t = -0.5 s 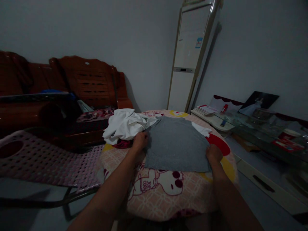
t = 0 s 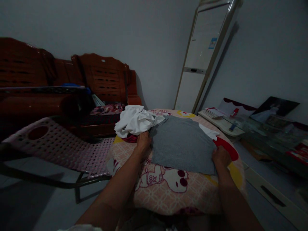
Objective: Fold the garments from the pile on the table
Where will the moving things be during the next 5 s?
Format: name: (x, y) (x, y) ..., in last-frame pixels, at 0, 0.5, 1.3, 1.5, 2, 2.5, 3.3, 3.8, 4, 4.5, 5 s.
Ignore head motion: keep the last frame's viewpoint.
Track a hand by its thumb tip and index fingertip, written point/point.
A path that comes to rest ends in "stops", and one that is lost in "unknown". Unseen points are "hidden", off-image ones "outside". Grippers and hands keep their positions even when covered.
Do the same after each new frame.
left hand: (149, 138)/(149, 136) (151, 137)/(151, 136) (151, 136)/(151, 135) (163, 138)/(165, 135) (172, 147)/(172, 142) (173, 148)/(173, 142) (175, 151)/(177, 148) (181, 164)/(183, 165) (182, 160)/(181, 163) (183, 157)/(181, 161) (183, 156)/(181, 160)
right hand: (214, 148)/(215, 147) (152, 167)/(155, 164) (151, 165)/(147, 164) (151, 166)/(148, 166) (217, 158)/(214, 159) (215, 161)/(216, 166) (222, 161)/(222, 159) (196, 161)/(194, 160) (195, 162)/(192, 161) (188, 169)/(185, 164) (190, 164)/(185, 162)

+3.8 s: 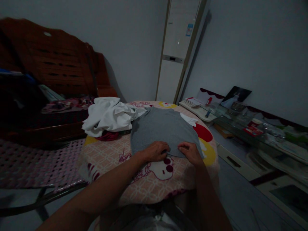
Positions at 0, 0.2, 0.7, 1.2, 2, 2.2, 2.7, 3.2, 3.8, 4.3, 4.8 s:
left hand: (166, 155)/(168, 154) (167, 150)/(166, 153) (167, 148)/(165, 151) (167, 147)/(165, 150) (168, 151)/(171, 145) (168, 147)/(169, 139) (171, 141)/(174, 136) (154, 141)/(156, 139) (153, 139)/(156, 134) (175, 154)/(180, 154) (174, 155)/(180, 155)
right hand: (180, 148)/(177, 148) (179, 150)/(176, 150) (173, 157)/(170, 154) (175, 152)/(170, 152) (174, 160)/(171, 159) (174, 159)/(171, 158) (174, 160)/(171, 159) (168, 157)/(165, 156) (168, 157)/(165, 155) (185, 146)/(180, 145) (186, 142)/(181, 140)

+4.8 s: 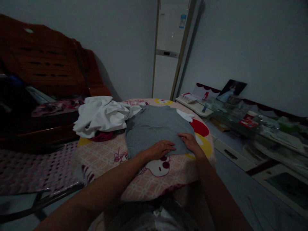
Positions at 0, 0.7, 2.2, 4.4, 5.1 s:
gray top with white sleeves: (160, 128) (158, 129) (159, 132) (160, 131) (159, 135)
left hand: (170, 151)/(177, 151) (176, 149)/(182, 150) (174, 150)/(180, 146) (159, 130)/(164, 127) (140, 112)/(141, 110)
right hand: (182, 138)/(177, 136) (191, 137)/(186, 134) (159, 123)/(157, 121) (158, 131)/(155, 125) unknown

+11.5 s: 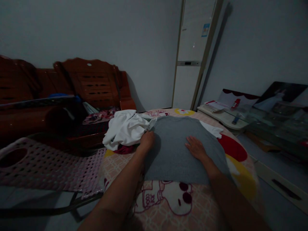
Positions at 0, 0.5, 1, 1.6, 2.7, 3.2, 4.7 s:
gray top with white sleeves: (182, 146) (180, 146) (181, 146) (186, 146) (191, 147) stops
left hand: (154, 137)/(153, 136) (150, 137)/(152, 135) (152, 137)/(154, 136) (161, 134)/(164, 131) (173, 141)/(177, 137) (171, 141)/(175, 140) (172, 140)/(175, 139)
right hand: (186, 144)/(186, 139) (186, 144)/(186, 139) (186, 144)/(186, 139) (187, 144)/(186, 139) (181, 151)/(177, 150) (175, 154)/(170, 155) (171, 157)/(169, 156)

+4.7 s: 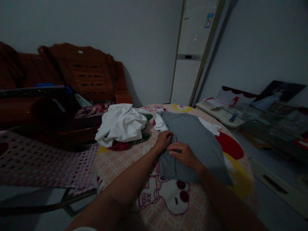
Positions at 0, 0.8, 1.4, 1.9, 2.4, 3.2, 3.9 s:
left hand: (169, 137)/(173, 136) (169, 127)/(168, 121) (165, 116)/(169, 115) (163, 121)/(166, 120) (166, 123)/(163, 124) (158, 117)/(156, 119) (157, 116)/(156, 116)

